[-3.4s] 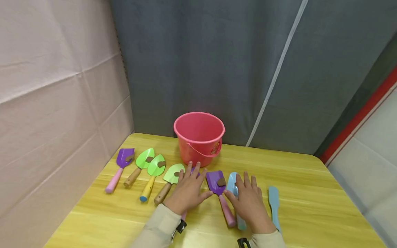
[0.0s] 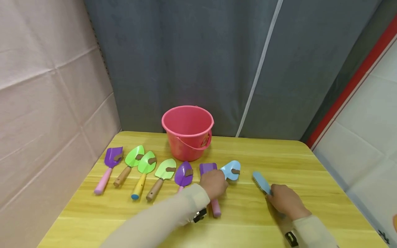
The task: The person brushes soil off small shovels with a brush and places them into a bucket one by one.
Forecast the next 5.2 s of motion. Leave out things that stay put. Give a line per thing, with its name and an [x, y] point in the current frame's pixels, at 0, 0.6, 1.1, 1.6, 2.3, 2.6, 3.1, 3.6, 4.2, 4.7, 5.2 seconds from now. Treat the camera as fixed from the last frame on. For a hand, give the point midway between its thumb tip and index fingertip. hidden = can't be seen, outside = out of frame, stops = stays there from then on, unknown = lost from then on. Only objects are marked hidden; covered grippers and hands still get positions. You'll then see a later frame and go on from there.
light blue shovel: [226, 176] [217, 170] [218, 173] [215, 175] [214, 175] [215, 177] stops
blue brush: [266, 187] [258, 173] [235, 172] [230, 176] [232, 173] [237, 172] [246, 169] [234, 175] [239, 172] stops
left hand: [223, 186] [213, 177] [213, 178] [211, 180] [209, 180] [209, 182] stops
right hand: [271, 198] [263, 185] [241, 183] [237, 184] [239, 182] [243, 180] [249, 177] [240, 183] [245, 181] stops

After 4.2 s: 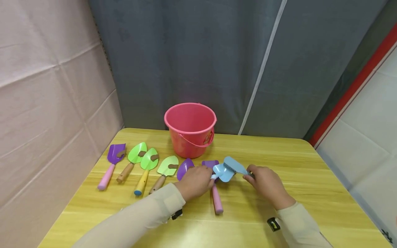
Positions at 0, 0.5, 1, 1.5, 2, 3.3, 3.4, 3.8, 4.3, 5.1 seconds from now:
blue brush: [241, 169] [242, 169] [243, 167] [245, 167] [241, 169] [238, 174] [241, 172] [240, 169] [239, 174] [233, 176]
right hand: [247, 179] [247, 177] [248, 176] [251, 175] [247, 177] [244, 183] [248, 181] [246, 179] [244, 182] [239, 185]

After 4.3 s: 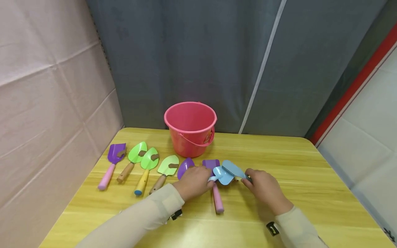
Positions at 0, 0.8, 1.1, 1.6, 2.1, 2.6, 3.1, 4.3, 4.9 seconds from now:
blue brush: [239, 173] [234, 175] [244, 168] [234, 172] [246, 168] [255, 164] [255, 164] [234, 171] [243, 165]
right hand: [245, 181] [240, 184] [249, 177] [242, 182] [252, 177] [260, 174] [261, 174] [241, 180] [247, 175]

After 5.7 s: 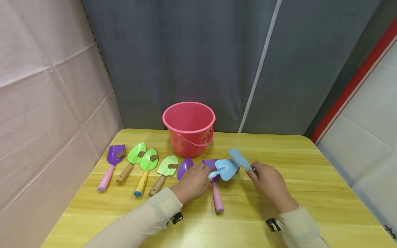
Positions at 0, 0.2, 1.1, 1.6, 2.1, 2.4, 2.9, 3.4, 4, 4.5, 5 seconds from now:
blue brush: [244, 163] [235, 170] [236, 166] [239, 164] [232, 167] [234, 166] [240, 162] [235, 166] [227, 170] [246, 163] [235, 167]
right hand: [250, 174] [241, 179] [241, 175] [243, 173] [238, 175] [239, 175] [245, 172] [240, 174] [235, 179] [248, 172] [239, 177]

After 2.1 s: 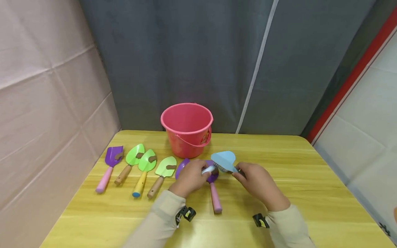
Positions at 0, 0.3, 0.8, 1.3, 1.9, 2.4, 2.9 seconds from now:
blue brush: [230, 167] [232, 166] [238, 162] [233, 166] [225, 170] [243, 163] [233, 167]
left hand: [210, 174] [209, 176] [208, 179] stops
right hand: [236, 175] [237, 175] [242, 171] [237, 174] [232, 179] [246, 172] [236, 177]

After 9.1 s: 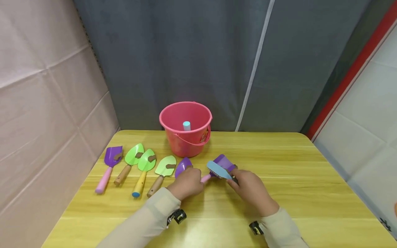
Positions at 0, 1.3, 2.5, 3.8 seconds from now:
blue brush: [226, 174] [232, 171] [230, 171] [240, 165]
right hand: [230, 181] [236, 178] [233, 179] [244, 173]

